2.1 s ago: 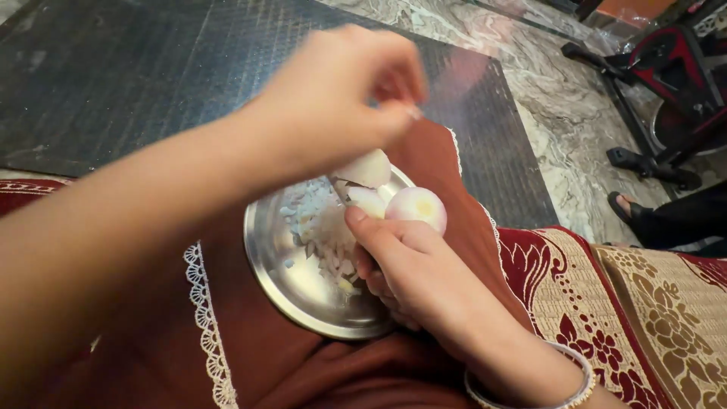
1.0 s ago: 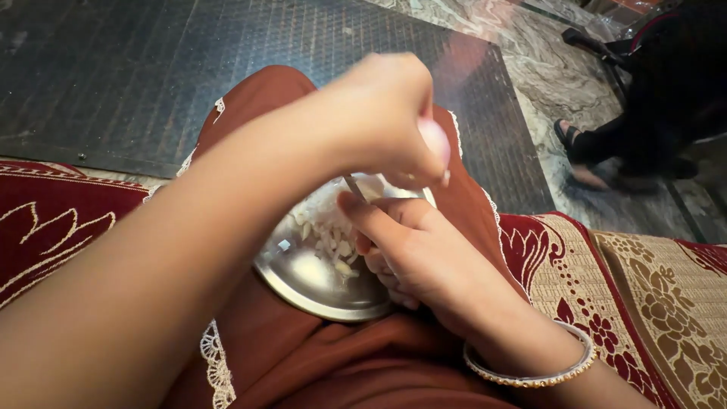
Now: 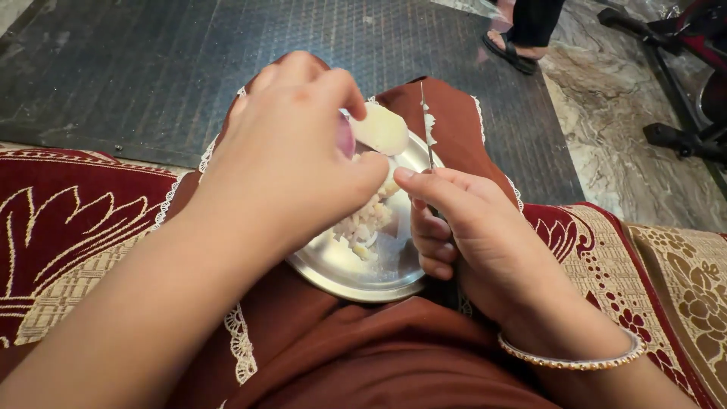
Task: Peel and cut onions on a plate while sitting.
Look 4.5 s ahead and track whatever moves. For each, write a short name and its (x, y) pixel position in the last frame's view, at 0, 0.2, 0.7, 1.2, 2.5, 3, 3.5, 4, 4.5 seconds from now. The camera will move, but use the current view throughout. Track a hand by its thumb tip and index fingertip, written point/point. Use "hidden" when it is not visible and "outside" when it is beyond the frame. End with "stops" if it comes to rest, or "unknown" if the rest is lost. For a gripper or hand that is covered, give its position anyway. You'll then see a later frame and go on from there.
small knife with dark handle: (434, 182) (447, 188) (441, 191) (441, 182) (423, 173) (405, 178) (414, 193) (418, 186) (415, 195)
whole peeled red onion: (335, 136) hidden hidden hidden (310, 145) stops
white onion wedge: hidden hidden (389, 156) (411, 164) (404, 202) (392, 191) (400, 186) (406, 201) (405, 197)
left hand: (369, 159)/(351, 116) (396, 186)/(359, 140) (385, 184)/(367, 141) (396, 199)/(417, 132) (379, 190)/(404, 180) (372, 180)/(392, 181) (379, 194)/(396, 178) (390, 209)/(408, 202) (387, 200)/(398, 189)
right hand: (407, 172)/(433, 208) (429, 176)/(440, 203) (435, 176)/(432, 204) (408, 190)/(395, 190) (399, 240)/(388, 189) (392, 212)/(385, 210) (399, 216)/(391, 214) (401, 234)/(392, 215) (397, 234)/(402, 226)

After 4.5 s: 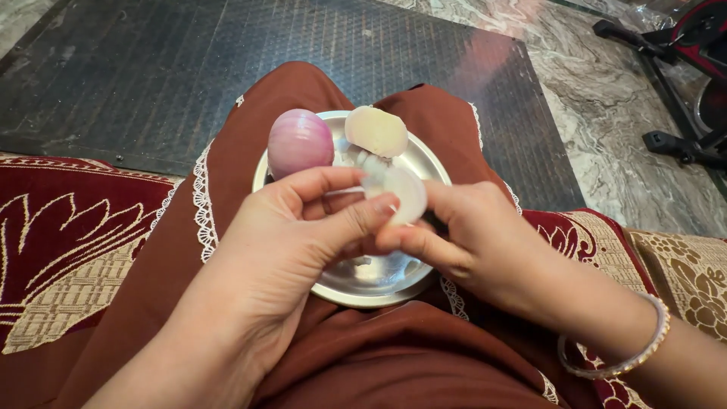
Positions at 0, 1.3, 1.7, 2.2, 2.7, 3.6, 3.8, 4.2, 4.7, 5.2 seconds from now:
small knife with dark handle: (409, 198) (399, 181) (388, 206) (386, 200) (429, 160) (393, 188) (382, 186) (388, 189) (396, 192) (382, 193)
white onion wedge: (396, 197) (400, 219) (392, 209) (391, 180) (382, 198) (361, 199) (353, 203) (353, 201) (363, 201) (353, 201)
left hand: (378, 200)/(391, 190) (392, 221)/(400, 207) (384, 209)/(397, 204) (367, 174)/(395, 191) (362, 181)/(397, 182) (368, 187)/(391, 200) (363, 187)/(382, 191) (357, 184)/(371, 184) (355, 181)/(379, 200) (350, 182)/(378, 199)
right hand: (391, 236)/(397, 229) (376, 272)/(412, 204) (371, 255)/(380, 212) (379, 216)/(378, 210) (400, 218)/(433, 195) (379, 200)/(368, 244) (376, 199)/(353, 243) (389, 190)/(418, 256) (372, 209)/(361, 243) (364, 198)/(363, 247)

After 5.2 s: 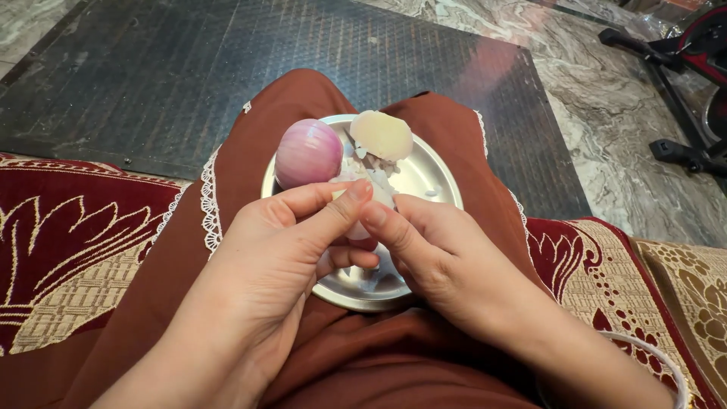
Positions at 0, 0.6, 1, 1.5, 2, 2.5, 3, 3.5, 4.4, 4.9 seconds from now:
small knife with dark handle: (389, 202) (396, 198) (401, 195) (398, 189) (396, 182) stops
white onion wedge: (359, 210) (358, 214) (361, 205) (366, 198) (365, 197) (374, 193) stops
left hand: (357, 191)/(384, 208) (359, 202)/(368, 201) (357, 187)/(380, 202) (370, 177)/(394, 197) (372, 181)/(373, 179) (372, 173)/(387, 180) (371, 172)/(390, 179) (370, 173)/(393, 186) (368, 175)/(396, 192) (370, 170)/(404, 190)
right hand: (370, 207)/(368, 255) (380, 210)/(349, 264) (388, 205)/(401, 255) (387, 199)/(376, 252) (386, 197)/(364, 255) (403, 173)/(442, 231) (391, 188)/(399, 236) (392, 191)/(397, 242) (392, 193)/(377, 238) (397, 193)/(387, 238)

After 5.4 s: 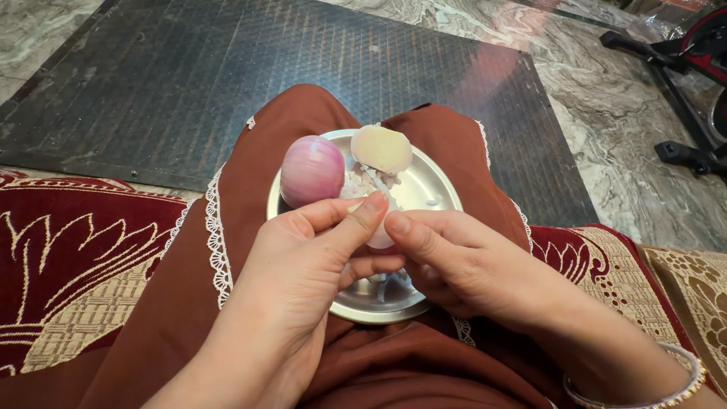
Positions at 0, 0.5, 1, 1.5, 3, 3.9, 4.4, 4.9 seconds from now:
left hand: (375, 199)/(402, 215) (370, 199)/(406, 216) (371, 201)/(384, 208) (369, 202)/(379, 202) (367, 195)/(390, 201) (372, 206)/(378, 203) stops
right hand: (400, 220)/(372, 263) (396, 218)/(368, 251) (387, 225)/(364, 280) (391, 217)/(376, 283) (401, 226)/(404, 265) (387, 230)/(354, 255) (385, 225)/(356, 264) (394, 213)/(411, 279)

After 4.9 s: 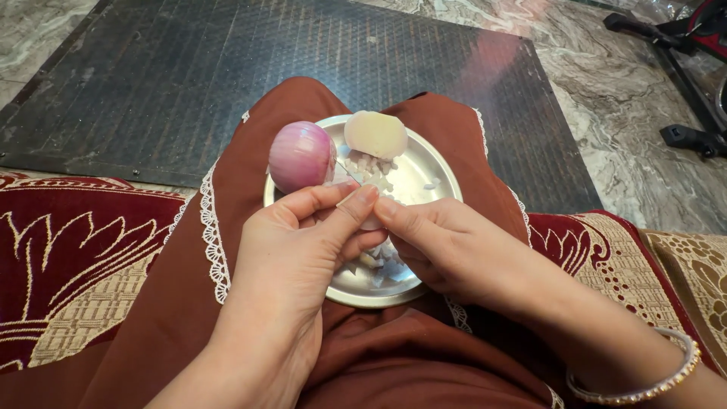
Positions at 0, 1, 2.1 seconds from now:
small knife with dark handle: (377, 202) (397, 211) (377, 198)
right hand: (387, 202)/(406, 268) (384, 224)/(374, 250) (386, 207)/(363, 258)

